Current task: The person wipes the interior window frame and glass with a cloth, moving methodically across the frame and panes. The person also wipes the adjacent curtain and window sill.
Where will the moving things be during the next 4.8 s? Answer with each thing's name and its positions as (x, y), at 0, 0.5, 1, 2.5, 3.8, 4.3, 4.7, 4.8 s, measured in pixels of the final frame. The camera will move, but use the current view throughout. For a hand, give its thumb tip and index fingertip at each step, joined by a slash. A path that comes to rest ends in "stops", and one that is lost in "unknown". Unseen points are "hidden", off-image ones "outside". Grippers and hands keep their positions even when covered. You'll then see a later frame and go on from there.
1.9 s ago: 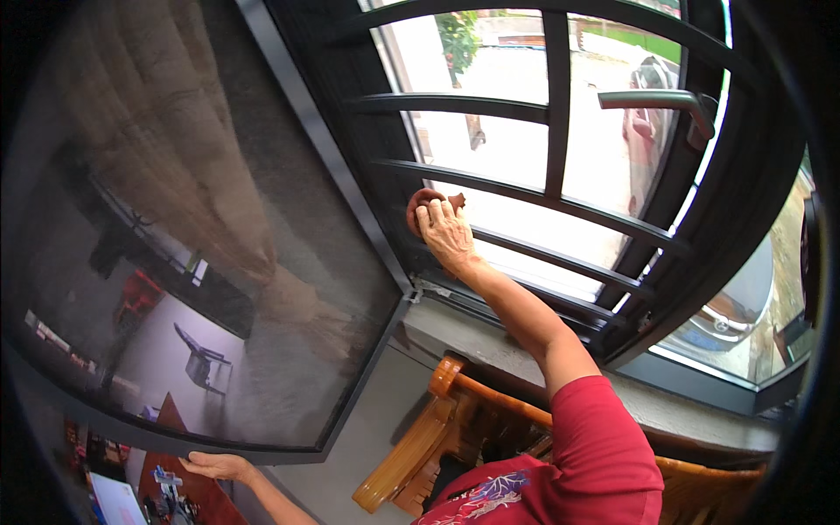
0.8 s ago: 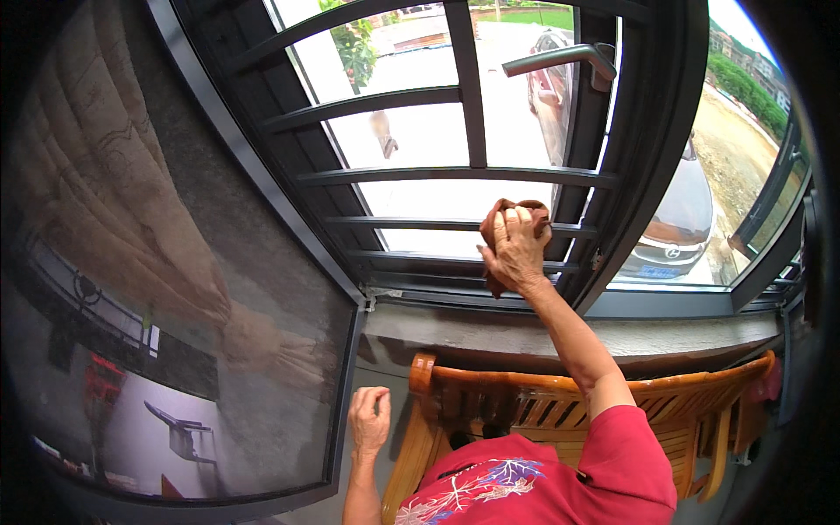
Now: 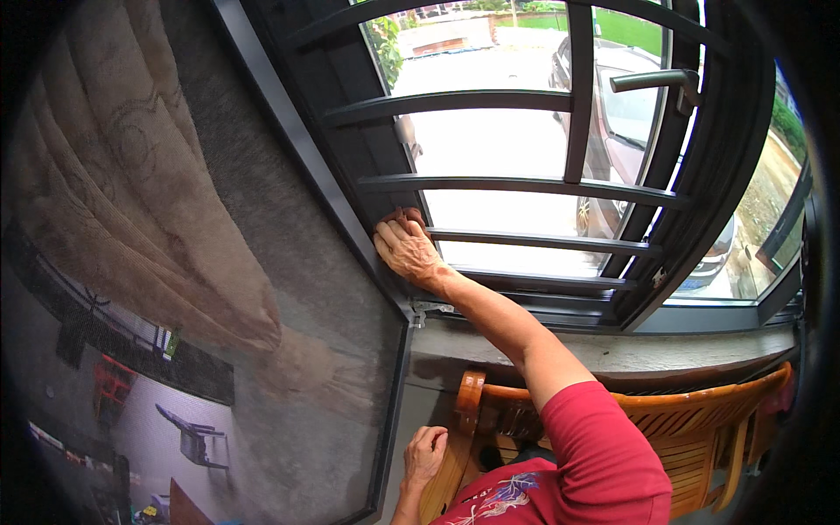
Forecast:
brown cleaning cloth: (404, 220) (465, 226) (602, 240) (516, 234) (571, 244) (589, 246) (557, 242) (528, 243)
dark hinged window grille with bars: (558, 157) (558, 157) (558, 157) (567, 168) stops
left hand: (446, 435)/(445, 430) (472, 419)/(470, 415) (501, 400)/(499, 394) (543, 254)/(530, 233) (586, 242)/(574, 231) (603, 260)/(594, 240) (583, 243)/(567, 233) (543, 239)/(523, 231)
right hand: (387, 251)/(380, 236) (465, 248)/(455, 226) (593, 265)/(595, 235) (670, 227)/(670, 212) (670, 232)/(671, 229) stops

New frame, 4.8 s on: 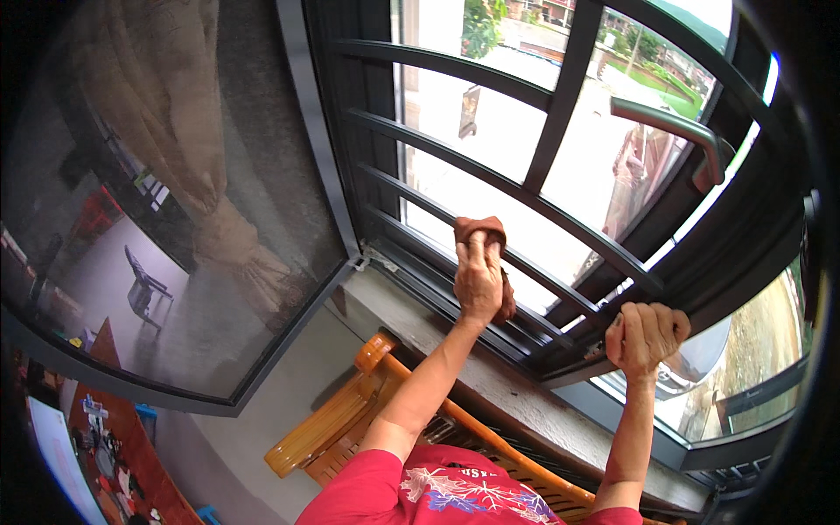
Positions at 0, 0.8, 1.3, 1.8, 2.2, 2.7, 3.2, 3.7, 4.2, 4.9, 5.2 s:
brown cleaning cloth: (483, 241) (434, 225) (435, 226) (400, 204) (386, 196) (407, 221) (390, 227) (427, 252) (390, 233) (475, 297) (451, 279)
dark hinged window grille with bars: (534, 181) (549, 192) (555, 194) (543, 193) (550, 193) (542, 191) (556, 200) (551, 198) (553, 199) (542, 192) (544, 195)
left hand: (498, 245)/(485, 228) (409, 186)/(399, 194) (416, 188)/(404, 197) (397, 178)/(385, 186) (376, 169)/(371, 183) (397, 192)/(398, 200) (381, 210)/(377, 224) (424, 235)/(418, 245) (384, 212)/(377, 226) (473, 263)/(465, 269) (444, 242)/(438, 253)

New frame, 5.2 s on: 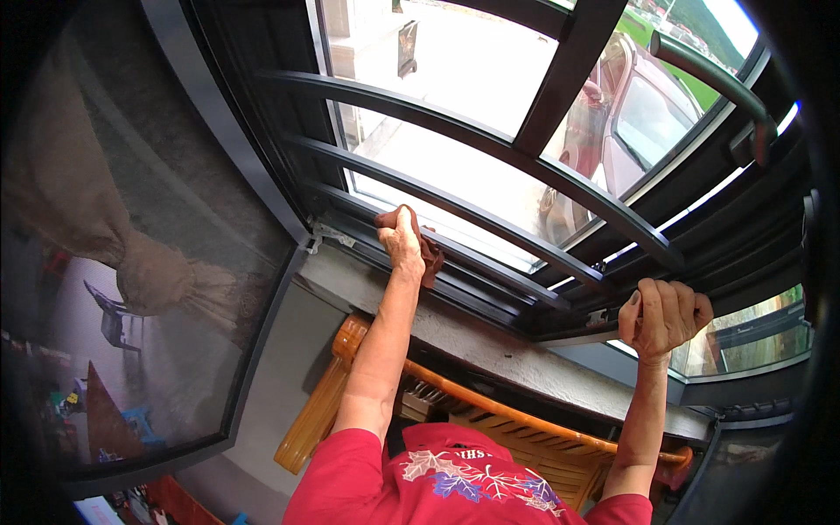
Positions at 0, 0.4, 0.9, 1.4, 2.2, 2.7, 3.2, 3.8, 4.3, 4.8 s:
brown cleaning cloth: (417, 244) (481, 272) (513, 287) (437, 245) (379, 206) (323, 173) (343, 198) (379, 216) (314, 233) (336, 223)
dark hinged window grille with bars: (528, 144) (510, 139) (506, 141) (510, 136) (530, 140) (541, 148) (547, 146) (543, 145) (545, 146) (565, 155)
left hand: (402, 204)/(397, 215) (490, 251)/(476, 257) (551, 307)/(561, 292) (475, 258)/(474, 240) (396, 227)/(407, 206) (337, 173)/(308, 169) (362, 211)/(356, 184) (425, 242)/(424, 219) (327, 227)/(307, 237) (365, 236)/(347, 228)

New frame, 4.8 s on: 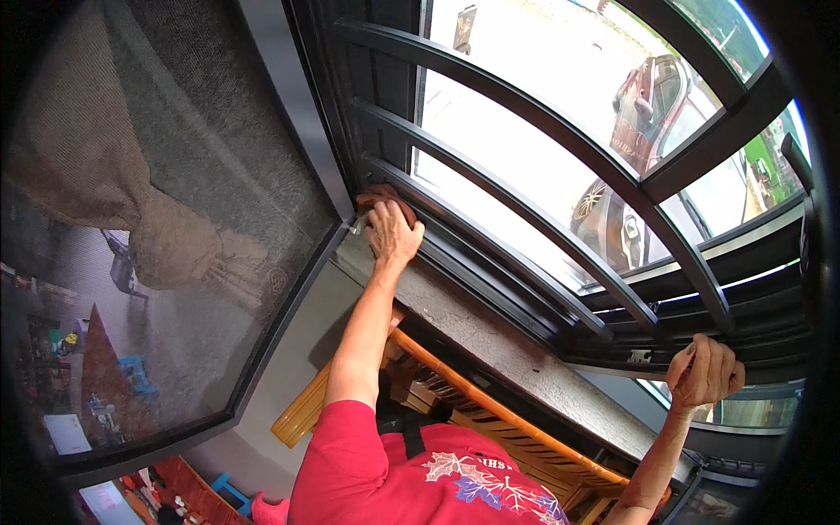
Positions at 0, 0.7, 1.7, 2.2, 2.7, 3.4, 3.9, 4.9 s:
brown cleaning cloth: (383, 202) (379, 220) (491, 310) (451, 269) (396, 228) (503, 282) (530, 311) (469, 260)
dark hinged window grille with bars: (648, 188) (642, 184) (636, 171) (628, 159) (645, 174) (630, 166) (618, 157) (630, 174)
left hand: (413, 221)/(395, 209) (403, 225)/(400, 217) (526, 322)/(532, 313) (473, 285)/(477, 274) (385, 208)/(363, 195) (518, 306)/(533, 286) (556, 328)/(568, 312) (511, 272)/(506, 252)
right hand: (697, 345)/(701, 331) (696, 340)/(697, 334) (586, 270)/(594, 242) (585, 264)/(595, 244) (588, 270)/(598, 249) (585, 267)/(596, 249) (580, 265)/(595, 252) (580, 277)/(597, 254)

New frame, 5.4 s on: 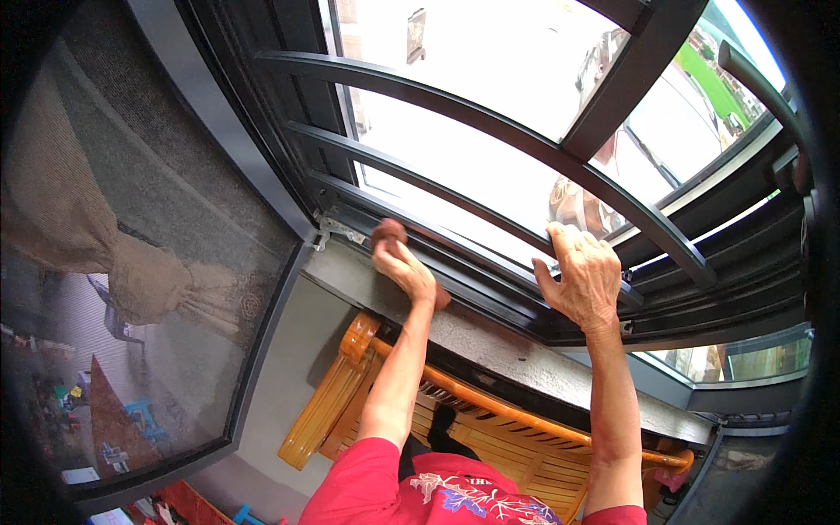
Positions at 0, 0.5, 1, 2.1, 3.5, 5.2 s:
brown cleaning cloth: (392, 244) (392, 227) (464, 277) (472, 229) (407, 202) (517, 286)
dark hinged window grille with bars: (572, 151) (580, 153) (577, 152) (570, 145) (558, 142) (581, 132)
left hand: (407, 240)/(397, 235) (436, 227)/(410, 210) (509, 288)/(514, 277) (513, 238)/(516, 218) (431, 209)/(426, 195) (493, 247)/(513, 224)
right hand: (540, 261)/(554, 231) (543, 262)/(557, 238) (543, 264)/(558, 235) (540, 261)/(554, 230) (531, 266)/(547, 239) (512, 297)/(520, 249)

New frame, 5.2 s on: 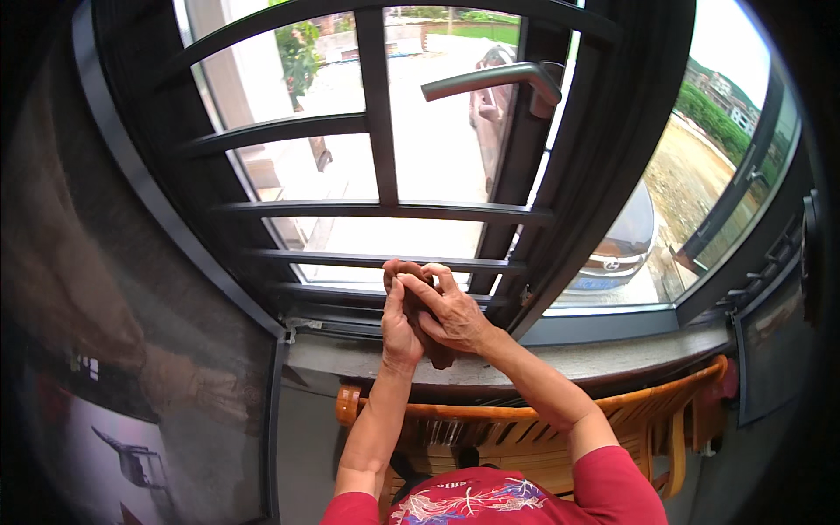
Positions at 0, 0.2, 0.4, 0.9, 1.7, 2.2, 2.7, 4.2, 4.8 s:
brown cleaning cloth: (417, 302) (414, 285) (431, 268) (440, 240) (398, 243) (333, 234) (274, 242) (403, 216) (491, 156)
dark hinged window grille with bars: (387, 190) (387, 190) (387, 190) (372, 193) (371, 199) (378, 197) (379, 194) hidden (389, 192)
left hand: (389, 285)/(396, 264) (392, 272)/(410, 252) (394, 258)/(415, 246) (322, 255)/(300, 245) (323, 262)/(299, 244) (311, 275)/(286, 244) (244, 269)/(244, 251) unknown
right hand: (420, 312)/(405, 276) (416, 312)/(409, 270) (439, 285)/(441, 258) (451, 244)/(454, 224) (406, 245)/(407, 225) (326, 245)/(323, 226) (256, 258)/(258, 249) (397, 230)/(407, 217) (498, 177)/(524, 144)

